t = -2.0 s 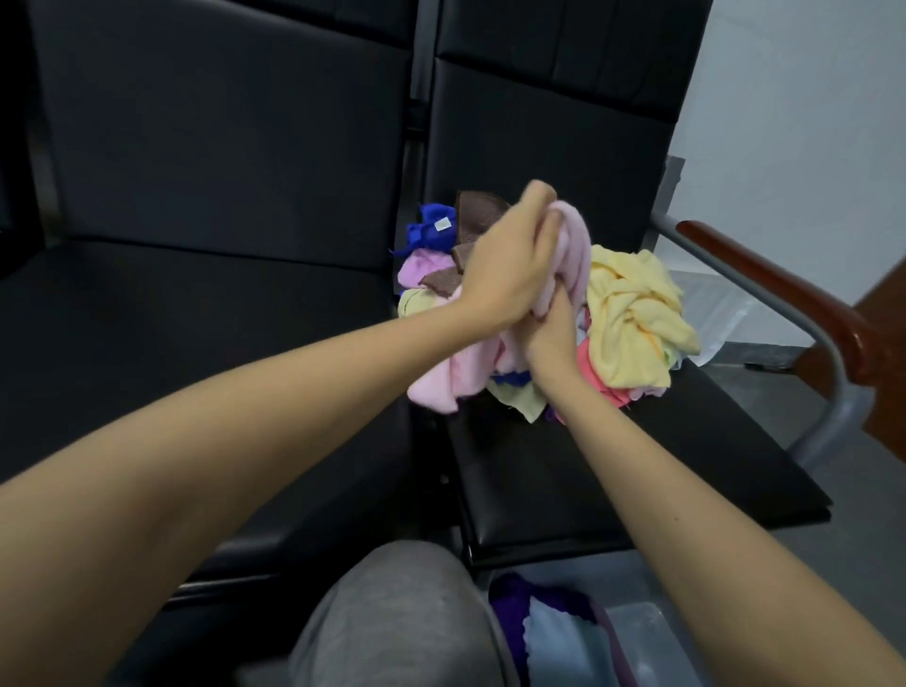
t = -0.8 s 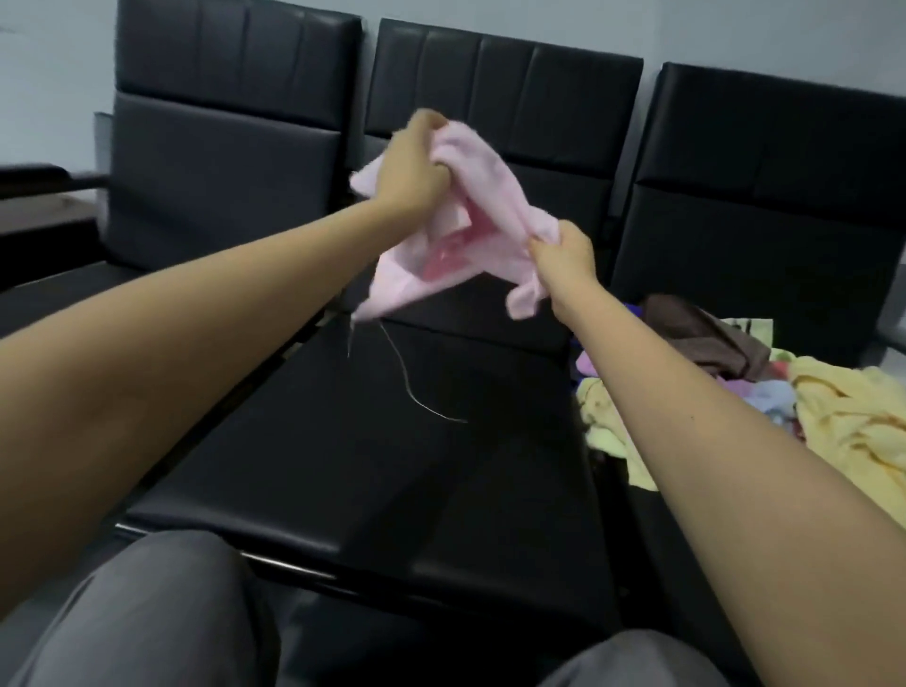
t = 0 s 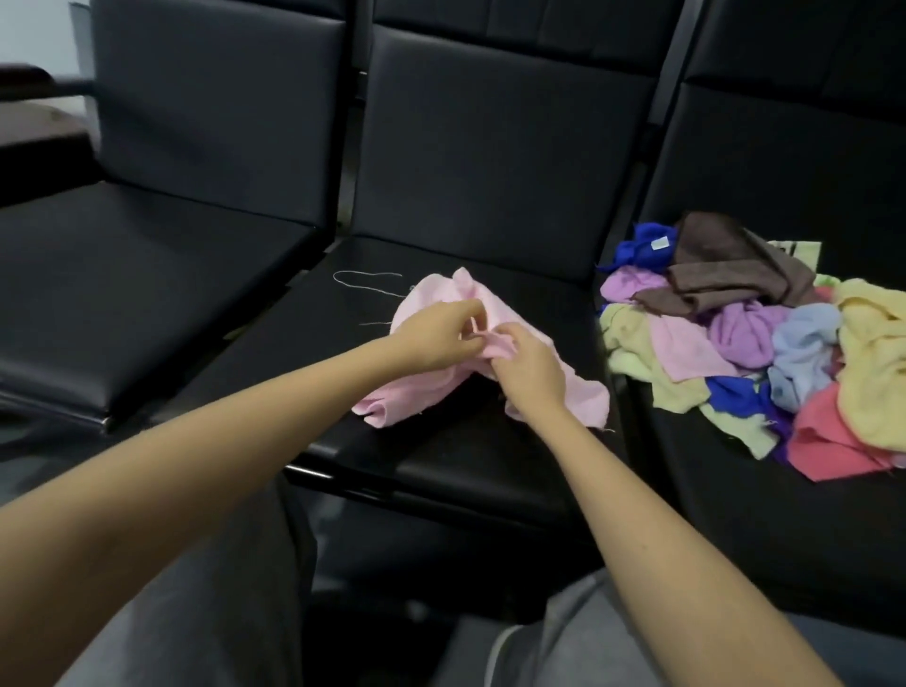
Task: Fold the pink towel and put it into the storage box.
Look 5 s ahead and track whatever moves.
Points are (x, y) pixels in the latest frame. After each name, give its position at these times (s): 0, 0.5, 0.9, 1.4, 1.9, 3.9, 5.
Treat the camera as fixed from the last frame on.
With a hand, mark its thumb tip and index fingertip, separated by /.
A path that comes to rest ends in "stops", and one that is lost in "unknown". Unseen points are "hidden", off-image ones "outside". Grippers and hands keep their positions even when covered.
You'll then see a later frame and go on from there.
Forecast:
light pink towel: (474, 347) (470, 330) (478, 348) (491, 343) (520, 339) (490, 371) (523, 117)
left hand: (481, 339)/(476, 335) (397, 283)/(415, 279) (485, 327)/(483, 337) (475, 299)/(471, 317) (492, 335)/(499, 306) (398, 357)/(398, 349) (432, 77)/(426, 77)
right hand: (501, 343)/(499, 330) (568, 325)/(585, 304) (484, 317)/(476, 322) (478, 340)/(485, 253) (503, 278)/(504, 300) (543, 415)/(579, 379) (656, 111)/(646, 101)

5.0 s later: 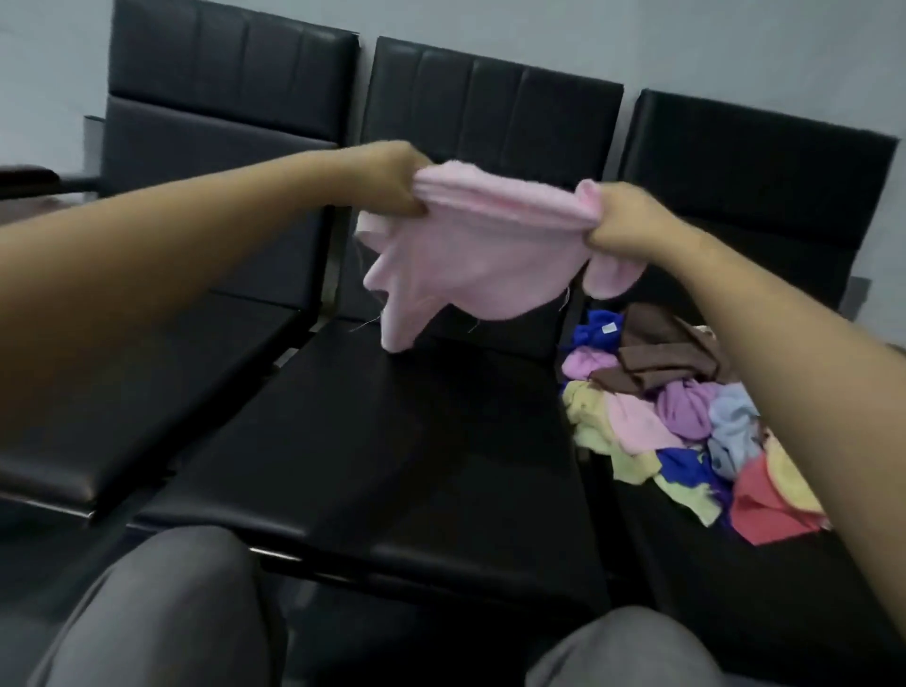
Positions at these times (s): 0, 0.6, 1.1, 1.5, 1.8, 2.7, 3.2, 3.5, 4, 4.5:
light pink towel: (488, 248) (448, 503) (418, 481) (401, 498) (401, 502) (411, 486) (410, 487) (407, 490) (417, 482) (408, 481)
left hand: (416, 219)/(411, 218) (359, 451)/(360, 457) (331, 366)/(335, 368) (348, 380)/(345, 382) (357, 385)/(351, 378) (351, 413)/(368, 404) (348, 415)/(387, 385) (382, 414)/(367, 403) (359, 383)/(358, 379) (369, 376)/(356, 383)
right hand: (589, 246)/(582, 239) (516, 432)/(524, 458) (489, 360)/(487, 354) (445, 366)/(437, 360) (450, 378)/(436, 382) (499, 426)/(497, 417) (510, 451)/(508, 429) (499, 457)/(505, 443) (499, 412)/(481, 412) (517, 411)/(507, 407)

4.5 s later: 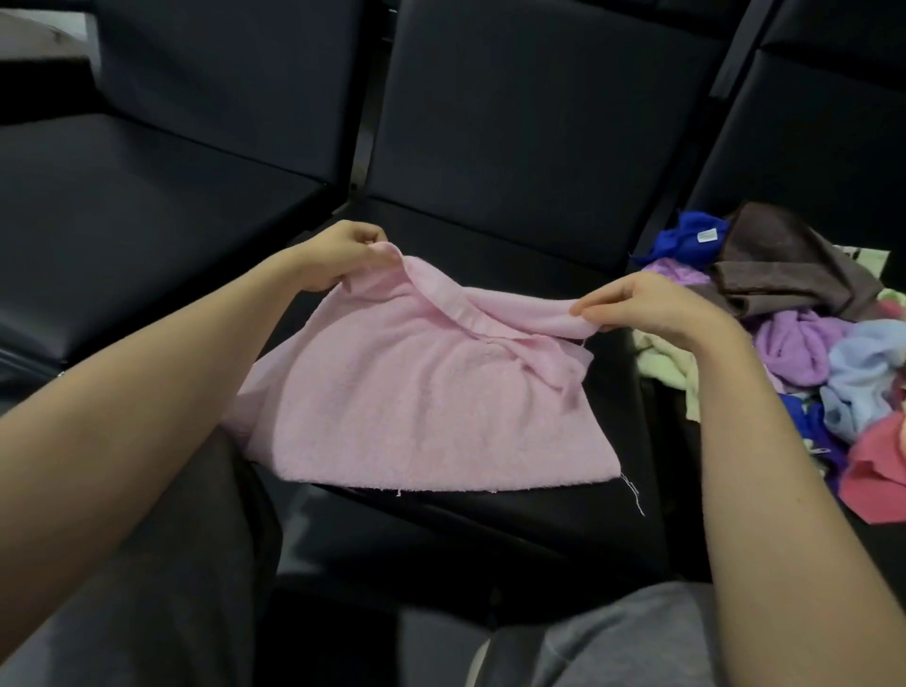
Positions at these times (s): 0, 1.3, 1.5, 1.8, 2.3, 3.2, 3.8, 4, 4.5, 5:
light pink towel: (432, 385) (434, 377) (441, 374) (442, 377) (451, 372) (530, 221) (565, 93) (527, 199) (473, 340) (484, 351)
left hand: (396, 256)/(379, 263) (375, 240)/(358, 250) (372, 233)/(355, 237) (373, 286)/(372, 273) (371, 234)/(382, 229) (390, 56)/(387, 64) outside (345, 113)/(352, 122) (340, 247)/(347, 247) (498, 351)/(519, 334)
right hand: (578, 317)/(566, 312) (589, 292)/(598, 310) (594, 281)/(579, 278) (591, 297)/(586, 274) (629, 264)/(618, 270) (751, 143)/(745, 146) (803, 17)/(788, 7) (743, 216)/(734, 222) (639, 301)/(625, 292) (571, 334)/(558, 329)

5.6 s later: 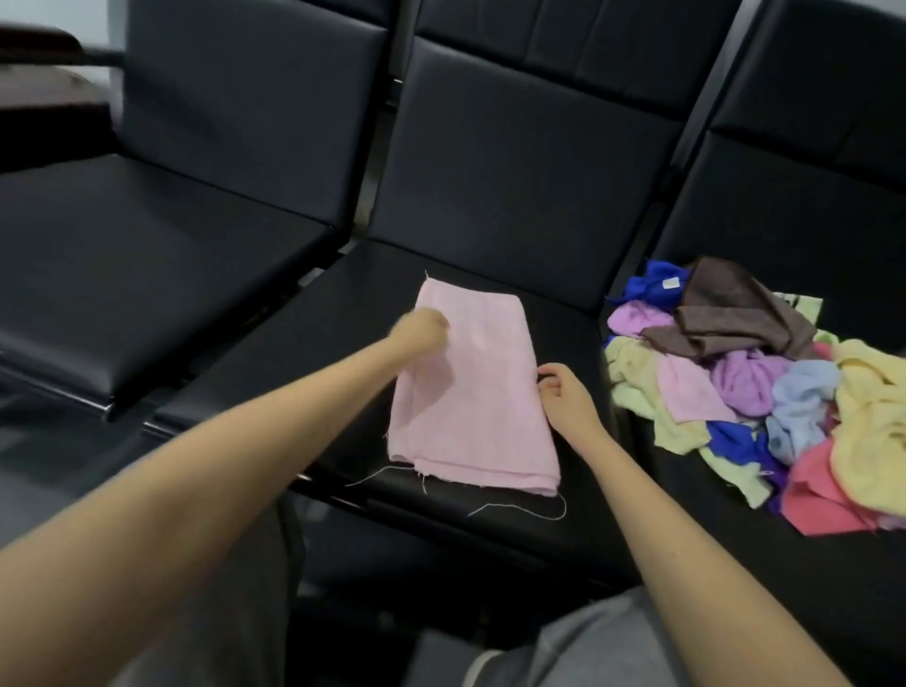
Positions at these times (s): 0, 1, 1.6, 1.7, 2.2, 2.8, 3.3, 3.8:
light pink towel: (474, 385) (483, 406) (478, 389) (477, 390) (488, 399) (790, 513) outside outside
left hand: (441, 340)/(442, 330) (429, 402)/(439, 410) (430, 350)/(428, 349) (425, 357)/(422, 358) (475, 369)/(450, 378) (763, 469)/(742, 463) outside outside/(716, 668)
right hand: (544, 389)/(534, 372) (530, 383)/(524, 397) (539, 393)/(534, 388) (534, 397)/(532, 393) (517, 377)/(527, 393) (850, 505)/(840, 486) outside outside

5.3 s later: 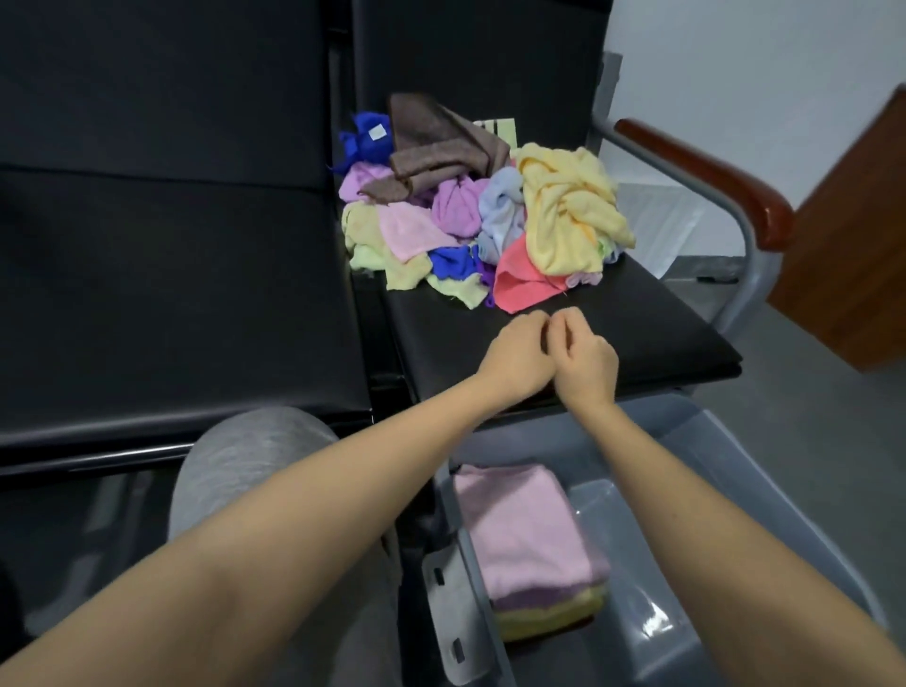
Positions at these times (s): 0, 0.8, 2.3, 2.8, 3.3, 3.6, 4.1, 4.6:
coral pink towel: (524, 280) (528, 270) (514, 315) (448, 279) (378, 242) (279, 238) (121, 241) (79, 222)
left hand: (545, 348)/(549, 344) (513, 280)/(493, 261) (508, 302)/(503, 308) unknown
right hand: (556, 317)/(554, 329) (515, 307)/(517, 302) unknown

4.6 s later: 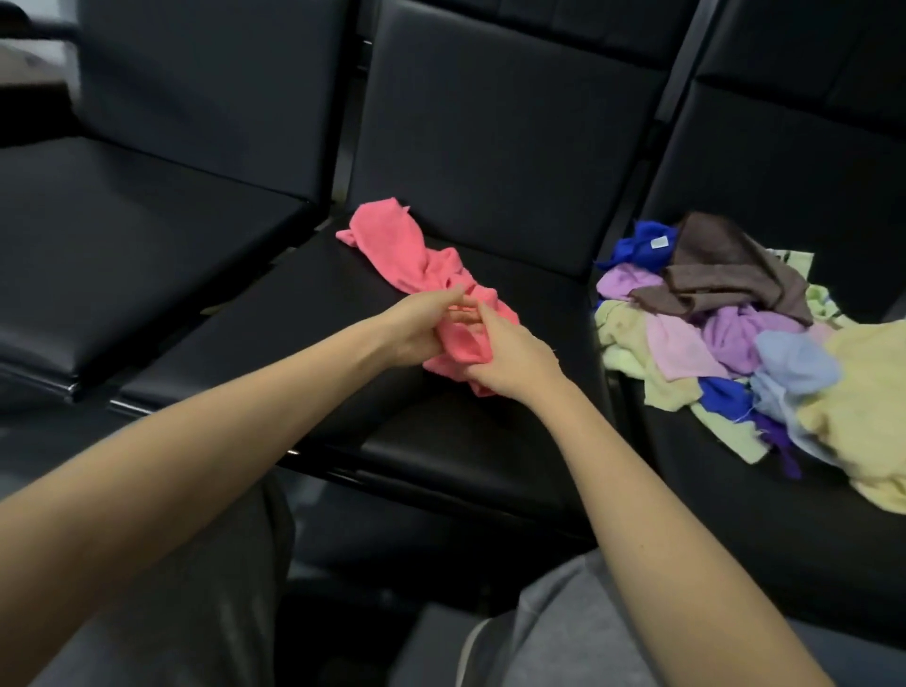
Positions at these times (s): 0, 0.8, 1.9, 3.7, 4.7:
coral pink towel: (432, 283) (435, 293) (433, 329) (454, 412) (445, 407)
left hand: (471, 295)/(488, 311) (395, 236)/(382, 258) (403, 331)/(387, 313) (364, 343)/(371, 345) (369, 251)/(372, 265)
right hand: (453, 357)/(470, 302) (542, 313)/(519, 286) (539, 353)/(536, 359) (603, 423)/(577, 408) (568, 300)/(571, 308)

